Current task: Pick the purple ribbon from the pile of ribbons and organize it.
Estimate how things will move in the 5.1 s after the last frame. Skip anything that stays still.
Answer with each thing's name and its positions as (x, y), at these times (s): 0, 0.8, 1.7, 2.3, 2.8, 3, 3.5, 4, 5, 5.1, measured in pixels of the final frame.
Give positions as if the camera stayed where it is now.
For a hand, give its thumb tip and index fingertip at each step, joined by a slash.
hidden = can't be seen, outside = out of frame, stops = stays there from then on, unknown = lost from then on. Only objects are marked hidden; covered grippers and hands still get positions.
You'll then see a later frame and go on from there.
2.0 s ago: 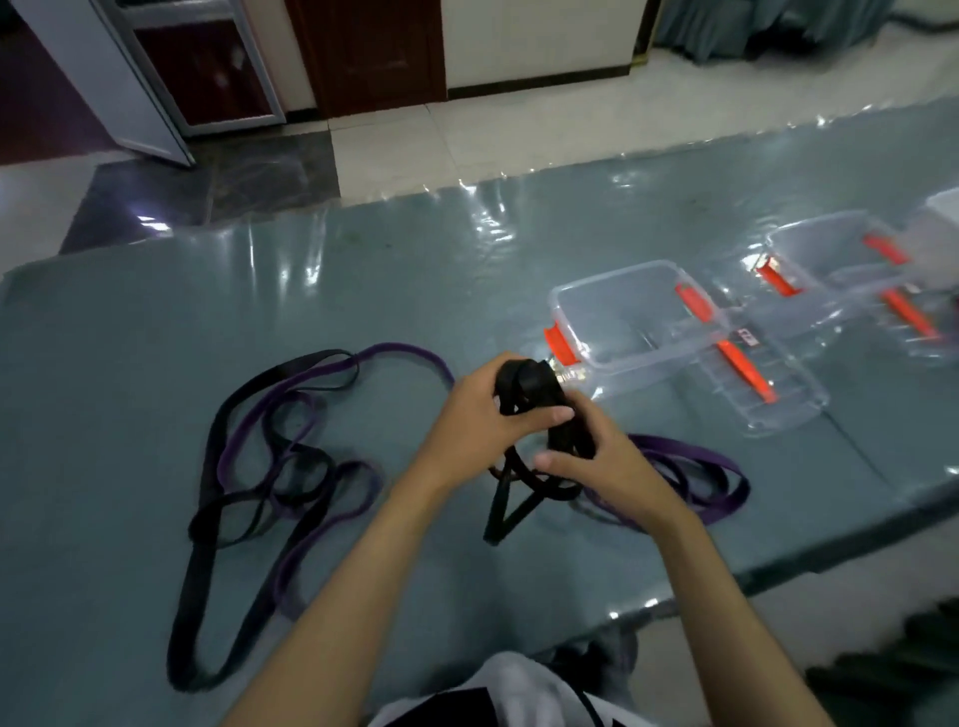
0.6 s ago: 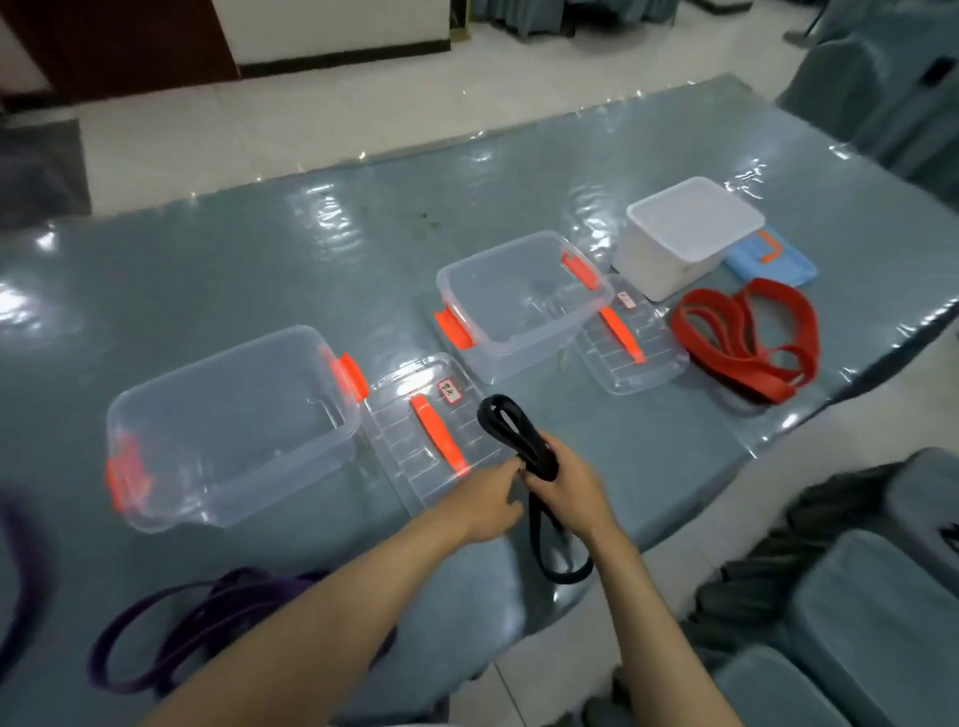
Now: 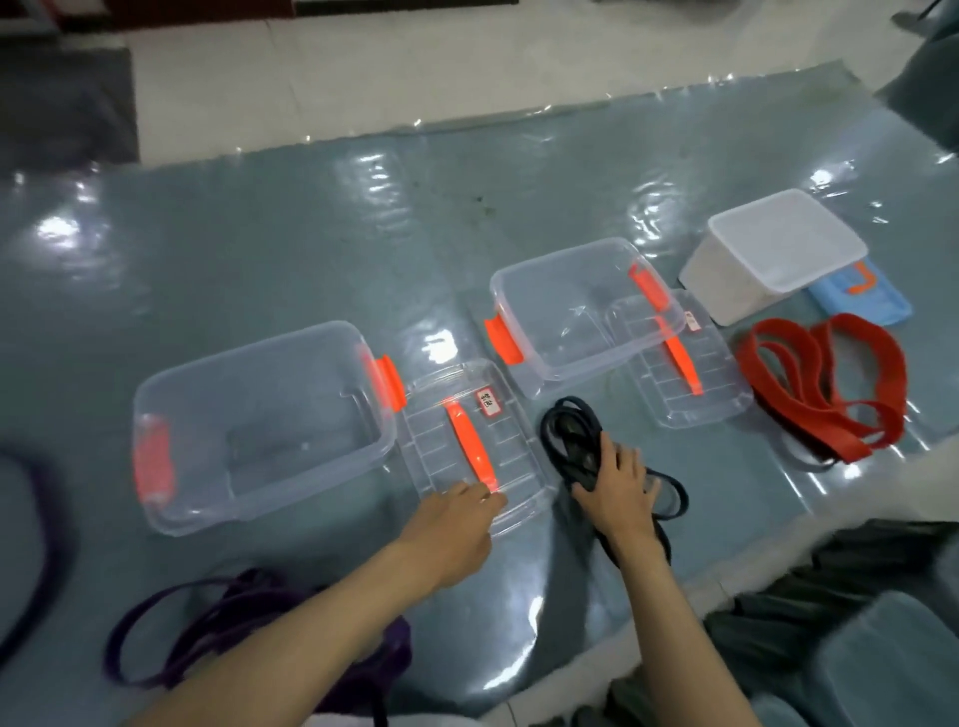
narrow black ribbon: (596, 472) (545, 472) stops
purple ribbon: (45, 547) (45, 547) outside outside outside outside outside outside outside outside
left hand: (477, 524)/(497, 492) outside/(29, 691) outside outside outside outside outside outside outside outside
right hand: (574, 481)/(610, 434) (139, 724)/(150, 687) outside outside outside outside outside outside outside outside

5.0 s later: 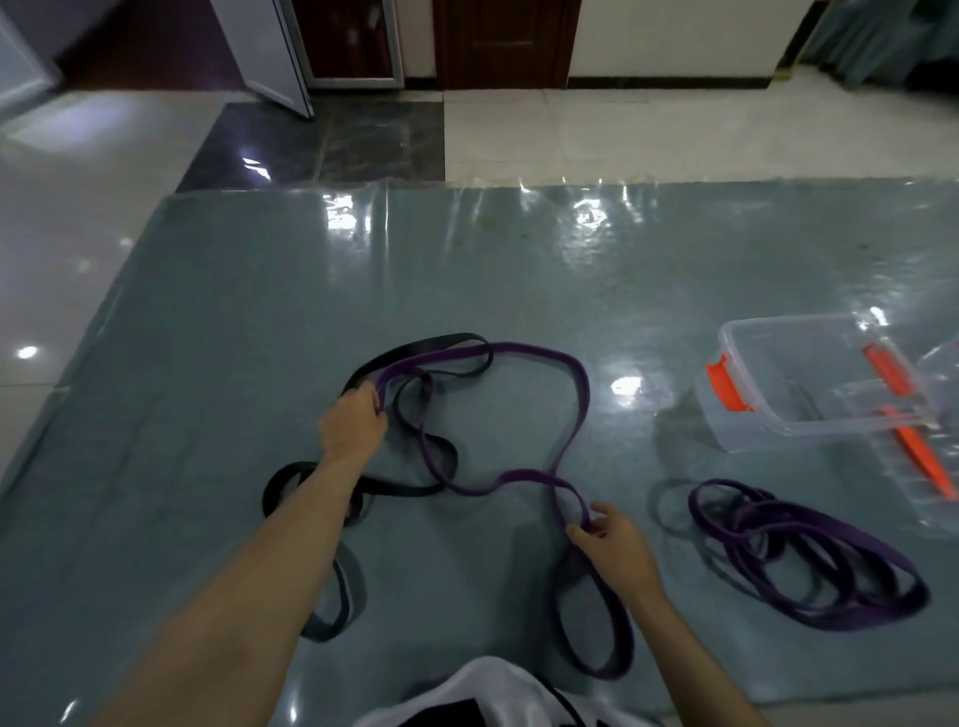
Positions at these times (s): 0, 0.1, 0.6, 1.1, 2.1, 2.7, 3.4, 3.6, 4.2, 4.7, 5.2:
purple ribbon: (517, 474) (516, 476) (528, 483) (547, 428) (556, 433) (540, 423) (610, 443) (652, 485) (736, 478) (745, 489) (831, 498)
left hand: (376, 410)/(371, 410) (377, 413)/(371, 412) (407, 405)/(385, 415) (398, 413)/(388, 410) (377, 435)/(381, 440) (371, 436)/(376, 437) (355, 446)/(353, 449) (459, 442)/(425, 418) (787, 566)/(787, 532) (850, 546)/(865, 504) outside
right hand: (567, 532)/(581, 522) (563, 518)/(589, 490) (470, 495)/(463, 467) (525, 400)/(528, 346) (565, 437)/(559, 389) (534, 403)/(534, 382) (656, 408)/(650, 421) (730, 414)/(715, 413) outside outside outside

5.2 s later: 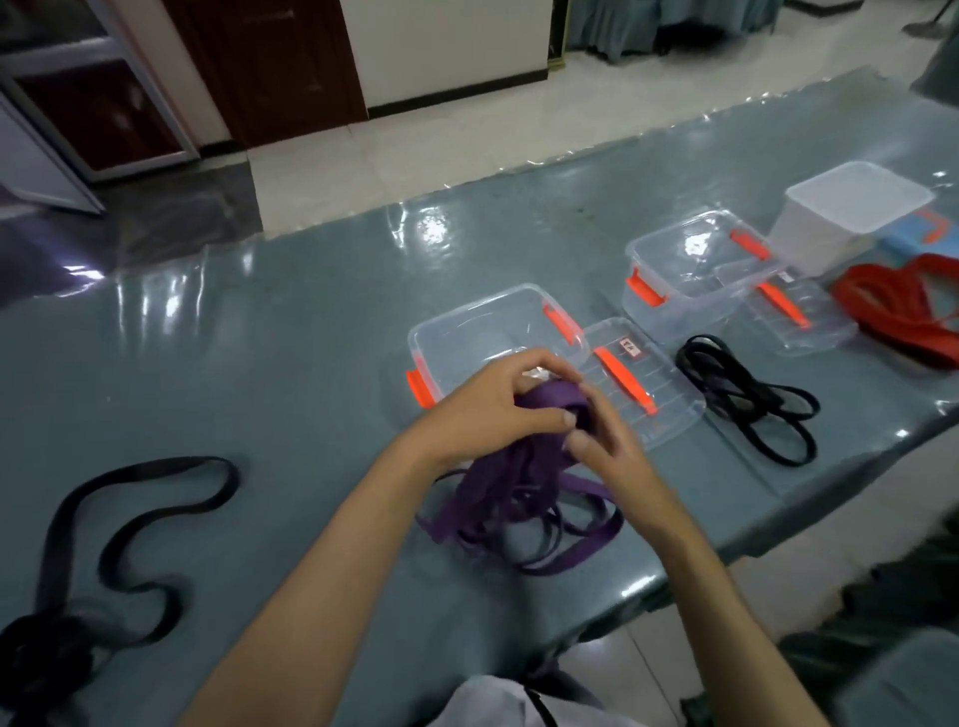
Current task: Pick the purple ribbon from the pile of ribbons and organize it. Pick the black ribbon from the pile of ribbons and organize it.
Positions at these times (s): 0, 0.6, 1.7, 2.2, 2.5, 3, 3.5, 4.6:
purple ribbon: (517, 457) (511, 488) (542, 495) stops
wide black ribbon: (90, 592) (90, 592) (90, 592) (81, 594) (83, 597) (99, 603) (115, 614) (494, 504)
left hand: (563, 419)/(572, 385) (496, 483)/(480, 460) (117, 660)/(84, 632) (99, 616)/(53, 622) (59, 662)/(21, 644) (63, 677)/(49, 643) (51, 668)/(42, 640) (486, 531)/(465, 475)
right hand: (556, 427)/(556, 381) (526, 490)/(526, 456) (319, 592)/(322, 523) (230, 623)/(229, 573) (211, 583)/(208, 541) (208, 487)/(205, 459) (176, 618)/(174, 608) (554, 517)/(543, 489)

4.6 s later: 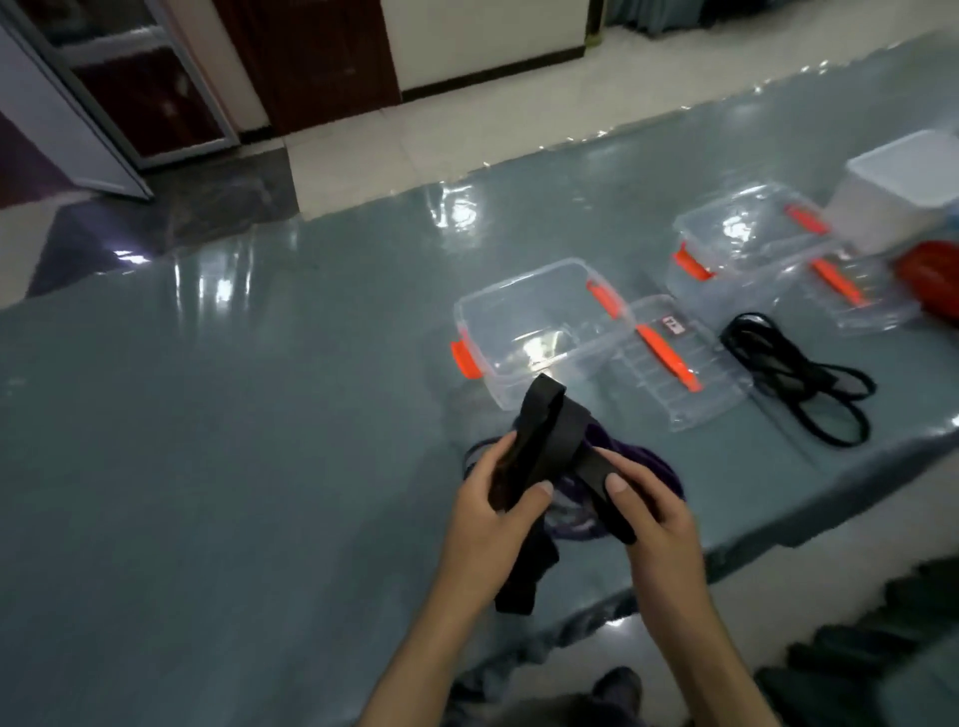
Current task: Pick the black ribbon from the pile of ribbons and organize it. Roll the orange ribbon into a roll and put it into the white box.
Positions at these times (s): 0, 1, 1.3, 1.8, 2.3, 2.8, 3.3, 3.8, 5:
wide black ribbon: (547, 465) (840, 305) (795, 352) (787, 361) (772, 370) stops
orange ribbon: (932, 279) (932, 279) (932, 279) (932, 279) (932, 279) outside outside (953, 298) outside
left hand: (546, 484)/(522, 434) (868, 288)/(856, 271) (830, 342)/(802, 320) (851, 356)/(805, 314) outside outside outside outside outside
right hand: (614, 472)/(601, 448) outside/(957, 260) (876, 353)/(866, 337) (932, 371)/(900, 358) outside outside outside outside outside

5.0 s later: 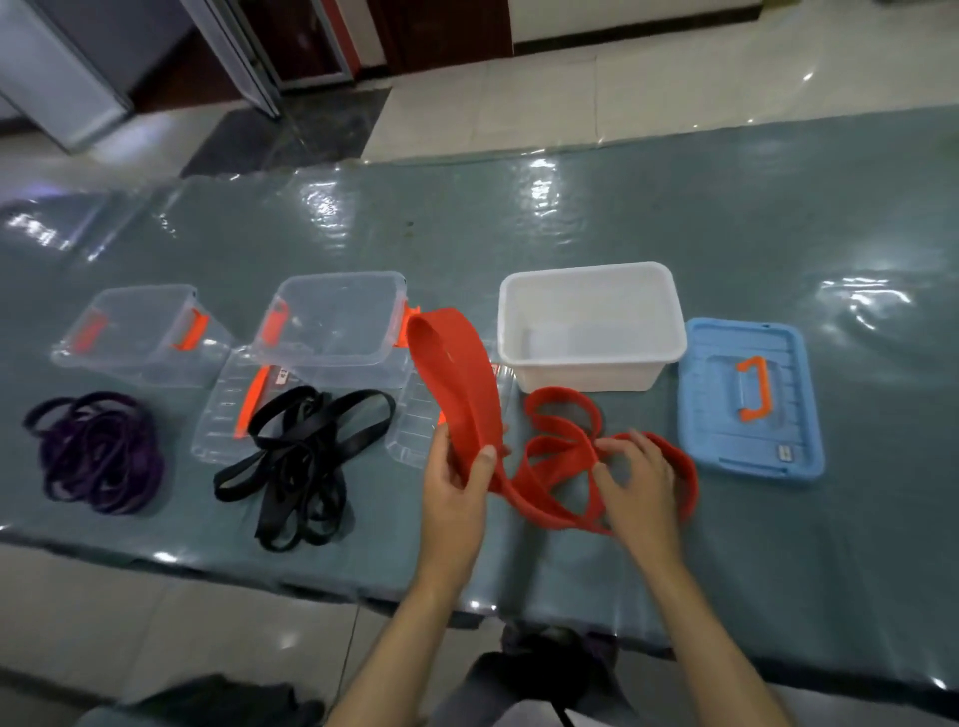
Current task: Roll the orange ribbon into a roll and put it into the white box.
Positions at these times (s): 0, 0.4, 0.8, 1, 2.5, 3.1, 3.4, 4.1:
orange ribbon: (524, 442) (561, 422) (557, 404) (538, 404) (508, 355) (501, 341) (497, 334) (479, 293)
left hand: (487, 449)/(477, 423) (540, 441)/(536, 378) (518, 376)/(483, 325) (471, 315)/(484, 276) (485, 329)/(471, 283) (470, 303)/(450, 266) (447, 288)/(442, 256) (409, 250)/(382, 195)
right hand: (595, 469)/(594, 452) (551, 358)/(536, 351) (542, 356)/(531, 332) (523, 357)/(507, 323) (470, 278)/(480, 264) (469, 261)/(450, 283) (463, 261)/(458, 274) (419, 244)/(435, 215)

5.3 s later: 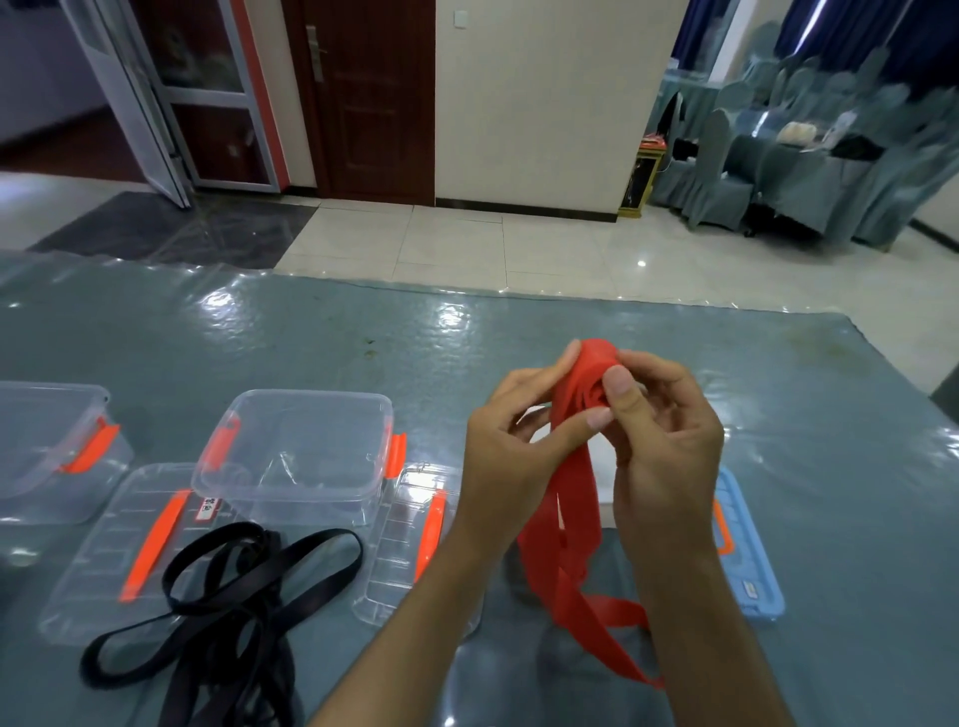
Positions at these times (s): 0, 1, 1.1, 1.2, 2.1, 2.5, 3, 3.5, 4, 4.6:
orange ribbon: (581, 420) (640, 280) (649, 249) (658, 238) (663, 211) (644, 216) (668, 262) (649, 313) (654, 316) (658, 270)
left hand: (603, 409)/(576, 340) (642, 246)/(629, 222) (660, 232)/(648, 185) (670, 227)/(661, 173) (627, 192)/(600, 154) (628, 187)/(581, 127) (670, 271)/(648, 219) (657, 343)/(621, 277) (654, 323)/(631, 263) (639, 276)/(638, 184)
right hand: (616, 374)/(621, 361) (694, 249)/(718, 205) (719, 218)/(718, 193) (711, 212)/(704, 216) (674, 201)/(739, 149) (716, 192)/(724, 187) (764, 207)/(792, 156) (689, 286)/(710, 223) (700, 273)/(705, 229) (716, 277)/(729, 215)

